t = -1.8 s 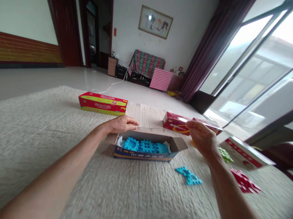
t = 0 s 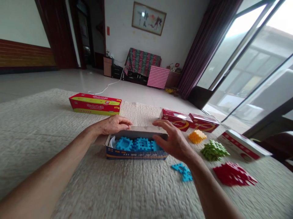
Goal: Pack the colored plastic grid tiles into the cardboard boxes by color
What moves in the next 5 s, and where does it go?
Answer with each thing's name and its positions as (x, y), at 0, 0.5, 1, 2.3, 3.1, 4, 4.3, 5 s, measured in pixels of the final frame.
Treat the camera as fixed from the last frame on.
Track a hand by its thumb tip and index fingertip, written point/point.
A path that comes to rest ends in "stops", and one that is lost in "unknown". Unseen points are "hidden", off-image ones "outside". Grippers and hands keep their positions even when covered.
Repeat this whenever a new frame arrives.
blue arched grid tile: hidden (180, 139) (180, 135) (158, 143) stops
blue triangular grid tile: (186, 174) (186, 174) (186, 174) (186, 174) (189, 176) (147, 138) (143, 144) (143, 144)
right hand: (158, 136)/(153, 125) (183, 145)/(174, 134) (181, 140)/(177, 133) (182, 138)/(177, 132) (197, 184)/(182, 173) (148, 142)/(142, 134) (162, 140)/(158, 134) (183, 172)/(176, 165)

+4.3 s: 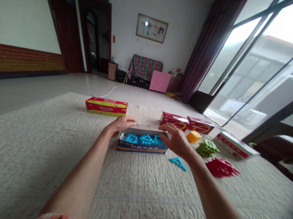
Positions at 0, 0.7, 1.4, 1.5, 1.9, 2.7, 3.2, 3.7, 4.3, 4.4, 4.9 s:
blue cardboard box: (142, 143) (142, 143) (141, 144) (141, 144) (141, 144) (144, 143) (143, 143) (149, 148) stops
blue triangular grid tile: (177, 162) (176, 160) (139, 135) (135, 134) (132, 138) (132, 138) hidden hidden hidden hidden hidden
left hand: (135, 124)/(137, 122) (134, 125)/(137, 123) (130, 121)/(135, 120) (130, 121)/(135, 119) (130, 121)/(135, 119) (110, 128)/(110, 121) (122, 127)/(120, 123) (132, 132)/(130, 126) (133, 133)/(131, 124) (133, 133)/(131, 126) (127, 136)/(130, 123)
right hand: (162, 135)/(158, 130) (179, 164)/(174, 159) (139, 138)/(134, 132) (135, 137)/(130, 132) (138, 134)/(133, 130) (179, 139)/(173, 133) (171, 143)/(164, 139) (180, 143)/(175, 142) (178, 144)/(176, 132) (178, 143)/(175, 133) (176, 141)/(172, 138)

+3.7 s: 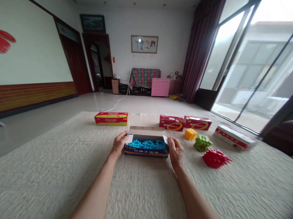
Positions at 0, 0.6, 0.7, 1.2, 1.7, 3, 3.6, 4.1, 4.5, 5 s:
blue cardboard box: (146, 147) (147, 147) (147, 147) (146, 147) (146, 147) (147, 146) (147, 146) (147, 146) (147, 143) (142, 141)
left hand: (130, 136)/(129, 132) (130, 136)/(129, 129) (130, 136)/(129, 131) (125, 138)/(128, 129) (128, 139)/(130, 132) (125, 131)/(132, 132) (132, 137)/(134, 133) (131, 138)/(133, 133) (131, 136)/(133, 131) (129, 135)/(130, 130)
right hand: (170, 139)/(167, 140) (168, 141)/(167, 131) (167, 139)/(165, 132) (165, 138)/(164, 136) (165, 139)/(163, 138) (165, 139)/(164, 139) (168, 141)/(165, 139) (170, 143)/(166, 136) (169, 140)/(165, 135) (156, 141)/(155, 138)

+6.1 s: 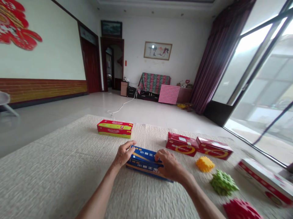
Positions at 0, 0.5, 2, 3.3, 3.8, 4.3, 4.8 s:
blue cardboard box: (147, 162) (146, 138) stops
dark red cardboard box: (182, 145) (182, 145) (181, 144) (164, 193) (167, 196) (167, 195) (171, 201)
left hand: (134, 147)/(137, 143) (130, 140)/(133, 136) (138, 146)/(141, 145) (147, 184)/(147, 173) (150, 190)/(148, 173) (153, 192)/(149, 167) (153, 194)/(151, 167)
right hand: (162, 168)/(156, 161) (158, 141)/(152, 137) (183, 149)/(179, 136) (166, 206)/(164, 175) (182, 203)/(178, 185) (182, 199)/(176, 187) (189, 191)/(182, 184)

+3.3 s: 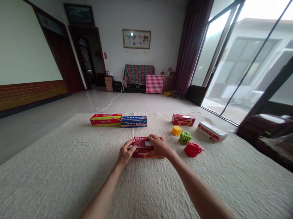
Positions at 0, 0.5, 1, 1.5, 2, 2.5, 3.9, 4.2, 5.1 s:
dark red cardboard box: (146, 148) (149, 150) (149, 149) (151, 150) (153, 149) (153, 149) (153, 147) (154, 143) (154, 142)
left hand: (135, 146)/(135, 141) (137, 148)/(136, 141) (139, 148)/(136, 138) (139, 149)/(137, 137) (139, 149)/(138, 140) (138, 147)/(143, 138) (138, 138)/(140, 133) (139, 137)/(139, 132) (138, 134)/(138, 133)
right hand: (148, 154)/(146, 139) (157, 150)/(155, 143) (157, 148)/(155, 144) (160, 142)/(157, 140) (163, 127)/(165, 126) (161, 142)/(157, 132) (168, 145)/(163, 136) (167, 141)/(164, 134) (171, 140)/(168, 137)

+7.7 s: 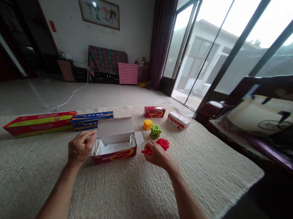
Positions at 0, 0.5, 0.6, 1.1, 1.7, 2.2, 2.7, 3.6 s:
red square window tile: (163, 143) (162, 143) (163, 143) (163, 144) (161, 139) (114, 144) (113, 147) (111, 152)
left hand: (94, 135)/(96, 133) (99, 136)/(101, 134) (97, 136)/(99, 134) (100, 130)/(102, 128) (104, 130)/(110, 128) (101, 133)/(108, 132) (101, 133)/(107, 131) (101, 143)/(110, 134)
right hand: (148, 155)/(146, 151) (162, 146)/(160, 139) (165, 148)/(162, 141) (164, 147)/(162, 141) (160, 142)/(158, 134) (116, 147)/(110, 142) unknown

